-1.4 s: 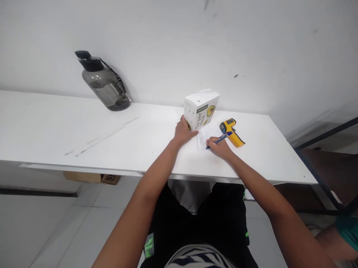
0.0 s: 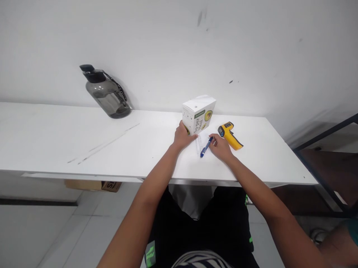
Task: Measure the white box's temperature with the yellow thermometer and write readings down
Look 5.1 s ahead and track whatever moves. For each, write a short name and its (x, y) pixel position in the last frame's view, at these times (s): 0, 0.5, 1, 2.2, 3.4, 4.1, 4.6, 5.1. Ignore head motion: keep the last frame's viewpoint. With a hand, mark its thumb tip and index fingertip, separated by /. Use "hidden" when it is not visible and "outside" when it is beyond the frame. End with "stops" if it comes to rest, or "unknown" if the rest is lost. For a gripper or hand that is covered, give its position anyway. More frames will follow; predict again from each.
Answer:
white box with avocado print: (199, 115) (199, 115) (199, 115) (199, 115) (192, 114) (190, 110) (193, 111) (193, 111)
yellow infrared thermometer: (229, 135) (229, 135) (227, 131) (227, 131) (214, 118) (210, 125) stops
blue pen: (206, 147) (203, 140) stops
left hand: (197, 136)/(186, 121) (197, 136)/(186, 122) (198, 133)/(187, 123) (197, 133)/(187, 124) (196, 126)/(185, 122) (194, 125)/(184, 121) (196, 128)/(186, 122) (196, 128)/(186, 121)
right hand: (211, 144)/(209, 137) (210, 142)/(208, 139) (226, 135)/(229, 131) (224, 137)/(231, 136) (207, 131)/(211, 129) (203, 135)/(204, 132) stops

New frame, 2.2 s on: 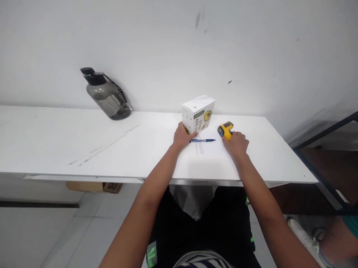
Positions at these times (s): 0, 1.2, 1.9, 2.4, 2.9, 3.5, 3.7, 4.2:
white box with avocado print: (197, 115) (192, 115) (189, 111) (193, 112) stops
yellow infrared thermometer: (227, 131) (214, 118) (209, 125) stops
left hand: (197, 133)/(186, 124) (195, 127)/(185, 123) (194, 125)/(184, 121) (195, 128)/(186, 122) stops
right hand: (224, 137)/(231, 136) (207, 131)/(210, 129) (203, 135)/(204, 132) stops

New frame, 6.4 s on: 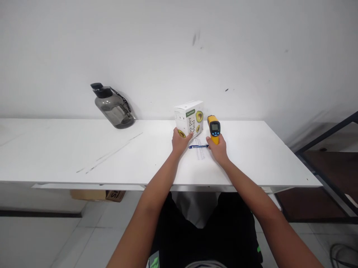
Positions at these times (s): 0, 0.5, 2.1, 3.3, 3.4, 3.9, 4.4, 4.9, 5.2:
yellow infrared thermometer: (211, 131) (213, 130) (225, 134) (227, 137) stops
blue pen: (199, 147) (199, 147) (199, 147) (219, 152) (220, 153) (217, 152) stops
left hand: (193, 133)/(182, 129) (196, 138)/(186, 131) (196, 141)/(184, 130) stops

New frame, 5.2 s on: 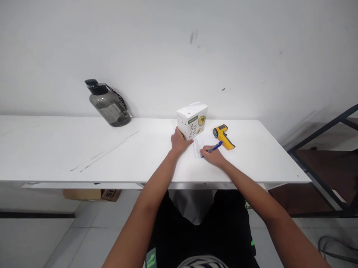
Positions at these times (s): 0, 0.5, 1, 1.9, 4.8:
blue pen: (213, 148) (213, 149) (213, 149) (216, 148) (199, 143)
right hand: (200, 150)/(204, 156) (201, 150)/(205, 156) (201, 150)/(205, 156) (203, 146)/(205, 153) (219, 141)/(225, 137)

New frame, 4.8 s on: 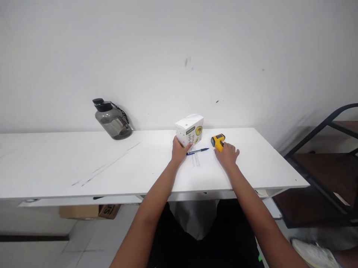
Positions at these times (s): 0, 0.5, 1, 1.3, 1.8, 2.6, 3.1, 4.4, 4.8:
white box with avocado print: hidden (190, 131) (190, 129) (190, 128) (196, 130) (184, 128) hidden (186, 130) (186, 130)
yellow infrared thermometer: (218, 142) (223, 132) (215, 143) (206, 146) (207, 146) (209, 144) (213, 142) (213, 141) (219, 138)
right hand: (217, 149)/(223, 144) (217, 143)/(225, 133) (208, 149)/(211, 149) (202, 156)/(206, 155) (203, 157)/(206, 156) (204, 154)/(207, 150) (207, 148)/(211, 144) (208, 147)/(216, 140) (215, 145)/(222, 140)

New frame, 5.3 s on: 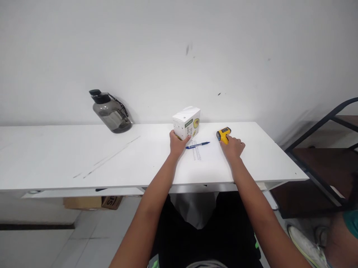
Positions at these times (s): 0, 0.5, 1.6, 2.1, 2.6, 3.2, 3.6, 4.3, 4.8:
blue pen: (197, 145) (198, 145) (207, 139) (212, 141) (210, 138) (207, 138) stops
left hand: (190, 136)/(177, 130) (190, 136)/(176, 130) (191, 143)/(175, 131) stops
right hand: (222, 141)/(226, 137) (209, 144)/(207, 139) (203, 140)/(205, 137) (205, 145)/(206, 144) (201, 139)/(199, 139) (199, 141)/(199, 141) (199, 142)/(199, 145) stops

